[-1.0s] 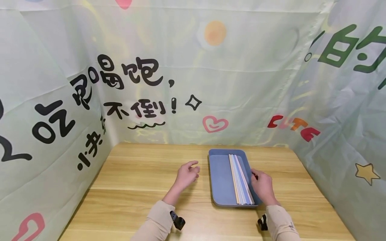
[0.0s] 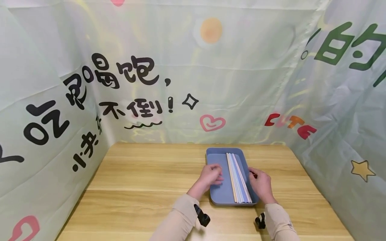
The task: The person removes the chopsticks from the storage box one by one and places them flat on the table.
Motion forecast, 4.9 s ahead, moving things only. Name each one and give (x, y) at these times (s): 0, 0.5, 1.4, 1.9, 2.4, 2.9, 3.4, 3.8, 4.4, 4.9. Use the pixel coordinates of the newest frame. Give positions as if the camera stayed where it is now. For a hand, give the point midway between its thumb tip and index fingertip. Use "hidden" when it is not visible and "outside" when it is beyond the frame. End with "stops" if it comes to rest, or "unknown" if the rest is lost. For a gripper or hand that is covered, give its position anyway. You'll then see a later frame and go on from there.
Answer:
yellow chopstick: (231, 178) (231, 178) (231, 178) (231, 178) (230, 178) (228, 178) (228, 177) (228, 173) (217, 168) (208, 168)
left hand: (225, 169) (231, 175) (233, 178) (233, 179) (232, 179) (234, 185) (235, 183) (233, 178) (221, 172) (211, 173)

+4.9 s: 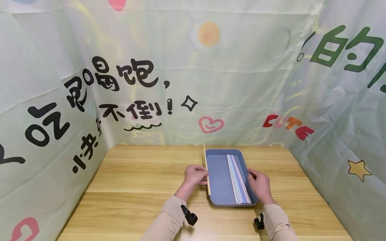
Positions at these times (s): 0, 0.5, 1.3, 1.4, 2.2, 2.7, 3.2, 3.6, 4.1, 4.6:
yellow chopstick: (207, 169) (199, 173) (197, 176) stops
left hand: (210, 174) (202, 177) (200, 180) (200, 181) (201, 182) (202, 179) (210, 170) (213, 169) (225, 172) (229, 175)

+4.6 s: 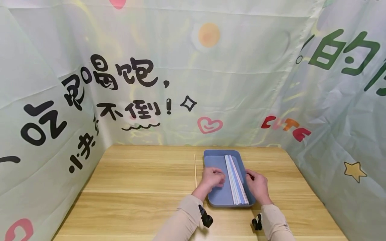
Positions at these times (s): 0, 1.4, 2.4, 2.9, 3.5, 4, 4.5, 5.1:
pale pink chopstick: (229, 179) (229, 179) (228, 180) (227, 179) (227, 174) (220, 170) (209, 169) (196, 170)
left hand: (228, 176) (234, 184) (233, 187) (233, 186) (232, 181) (224, 176) (214, 175) (200, 175)

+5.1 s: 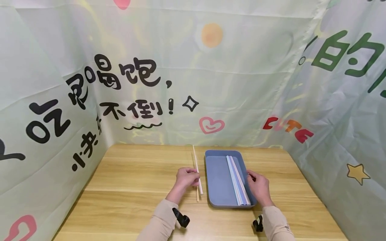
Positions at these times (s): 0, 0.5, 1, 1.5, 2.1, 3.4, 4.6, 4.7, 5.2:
pale pink chopstick: (197, 170) (193, 172) (191, 175) stops
left hand: (202, 175) (197, 177) (194, 181) (196, 182) (196, 182) (208, 172) (230, 181) (231, 182) (237, 187)

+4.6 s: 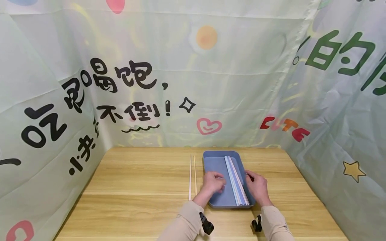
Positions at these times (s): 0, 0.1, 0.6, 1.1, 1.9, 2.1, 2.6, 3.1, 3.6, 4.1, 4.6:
light blue chopstick: (230, 181) (230, 181) (230, 181) (230, 181) (230, 181) (230, 181) (229, 179) (225, 172) (215, 169) (197, 169) (184, 171)
left hand: (228, 182) (229, 183) (235, 187) (236, 188) (234, 189) (235, 190) (236, 189) (231, 181) (219, 177) (202, 176) (188, 178)

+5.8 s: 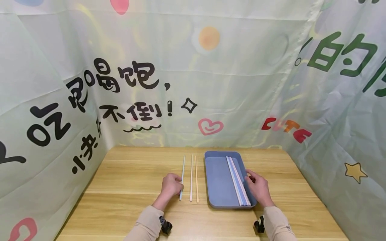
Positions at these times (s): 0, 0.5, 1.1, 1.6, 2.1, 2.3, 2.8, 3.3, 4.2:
left hand: (184, 185) (185, 183) (198, 169) (217, 170) (227, 174) (232, 179) (238, 186) stops

